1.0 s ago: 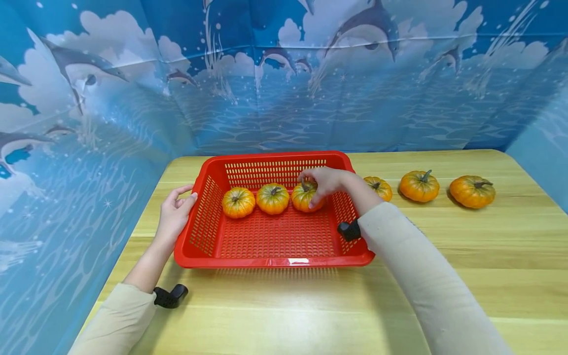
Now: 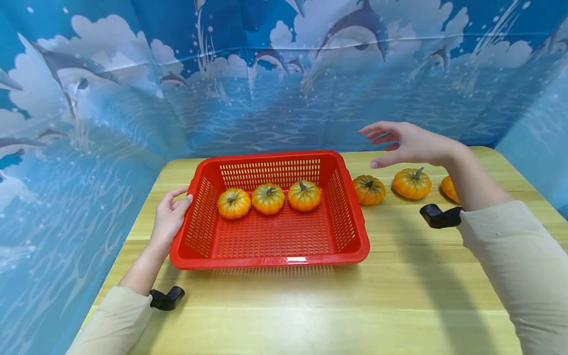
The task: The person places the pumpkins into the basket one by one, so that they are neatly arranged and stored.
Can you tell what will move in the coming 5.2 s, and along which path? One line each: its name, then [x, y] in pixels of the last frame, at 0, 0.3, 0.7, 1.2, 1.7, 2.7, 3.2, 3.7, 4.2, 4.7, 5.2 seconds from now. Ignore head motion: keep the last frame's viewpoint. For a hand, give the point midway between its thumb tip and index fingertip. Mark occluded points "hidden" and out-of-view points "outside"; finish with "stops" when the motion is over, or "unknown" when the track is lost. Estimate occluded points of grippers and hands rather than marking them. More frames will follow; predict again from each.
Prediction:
small orange pumpkin: [453, 188] [453, 188] [453, 188] [453, 188] [453, 188] [453, 188] [460, 187] [459, 186] [458, 179] [450, 169] [435, 157]
right hand: [373, 150] [397, 155] [420, 162] [449, 164] [475, 174] [485, 183] [480, 179] [476, 177] [471, 171] [464, 161] [447, 147]

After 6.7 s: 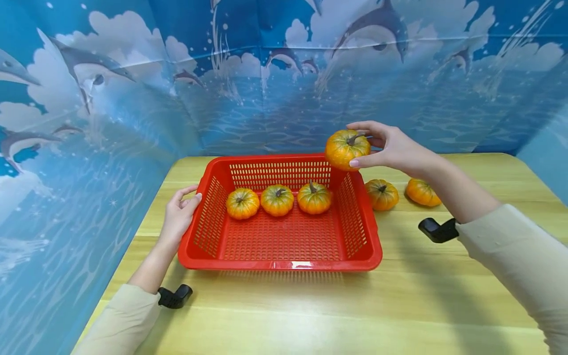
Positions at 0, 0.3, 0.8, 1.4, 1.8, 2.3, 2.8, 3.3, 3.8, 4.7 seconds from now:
small orange pumpkin: [348, 150] [328, 156] [297, 169] [271, 194] [260, 210] [252, 227] [250, 235] [250, 239] [245, 240] [237, 242]
right hand: [358, 145] [339, 149] [306, 163] [278, 188] [267, 207] [257, 224] [256, 233] [255, 238] [250, 238] [243, 237]

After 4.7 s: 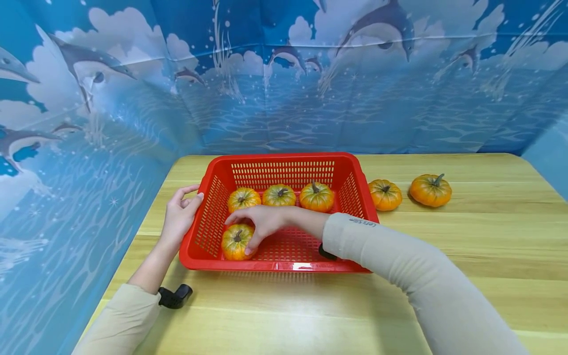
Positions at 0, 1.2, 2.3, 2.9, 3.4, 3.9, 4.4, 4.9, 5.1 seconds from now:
right hand: [244, 238] [287, 187] [462, 150] [468, 184] [452, 189] [446, 186] stops

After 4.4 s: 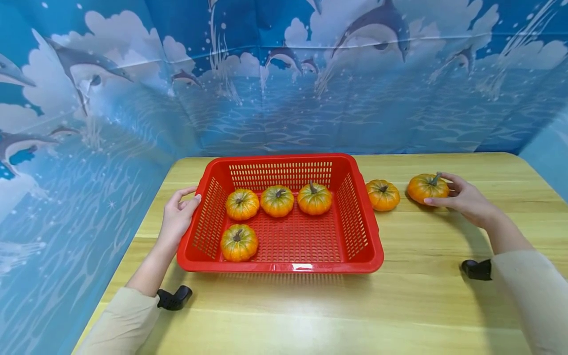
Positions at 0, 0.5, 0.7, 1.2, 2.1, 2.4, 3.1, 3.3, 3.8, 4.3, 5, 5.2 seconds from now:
small orange pumpkin: [428, 189] [428, 190] [428, 190] [428, 179] [379, 161] [359, 161] [314, 165] [303, 169] [284, 172] [268, 189] [268, 217] [271, 224]
right hand: [441, 185] [440, 185] [441, 185] [439, 176] [391, 159] [369, 158] [325, 160] [313, 163] [294, 167] [278, 184] [277, 213] [279, 219]

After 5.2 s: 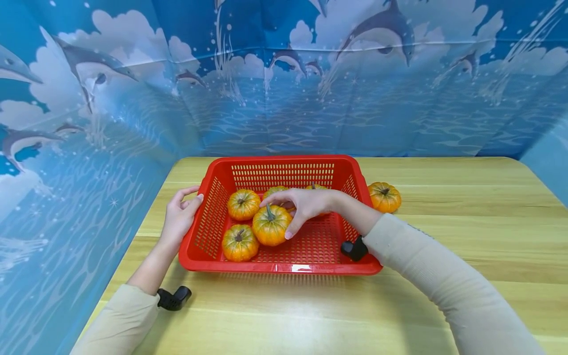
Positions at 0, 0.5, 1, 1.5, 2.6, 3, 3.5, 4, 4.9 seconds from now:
small orange pumpkin: [272, 225] [278, 240] stops
right hand: [281, 220] [286, 235] [286, 237] [286, 238] [285, 219] [290, 196] [330, 166] [385, 159] [413, 185]

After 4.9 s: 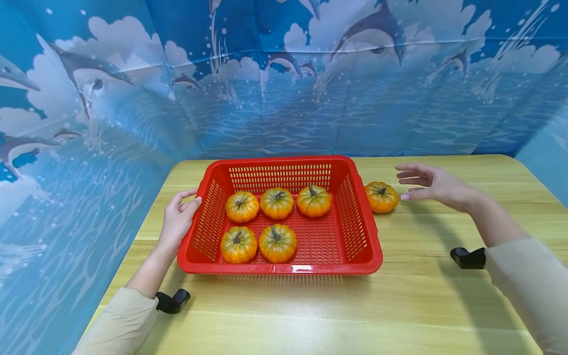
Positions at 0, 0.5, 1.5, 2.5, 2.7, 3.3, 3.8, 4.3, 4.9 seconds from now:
small orange pumpkin: [382, 197] [382, 197] [382, 197] [380, 196] [381, 195] [388, 183] [390, 176] [368, 180] [338, 199]
right hand: [408, 182] [405, 192] [395, 194] [388, 193] [389, 192] [399, 182] [400, 176] [379, 179] [346, 197]

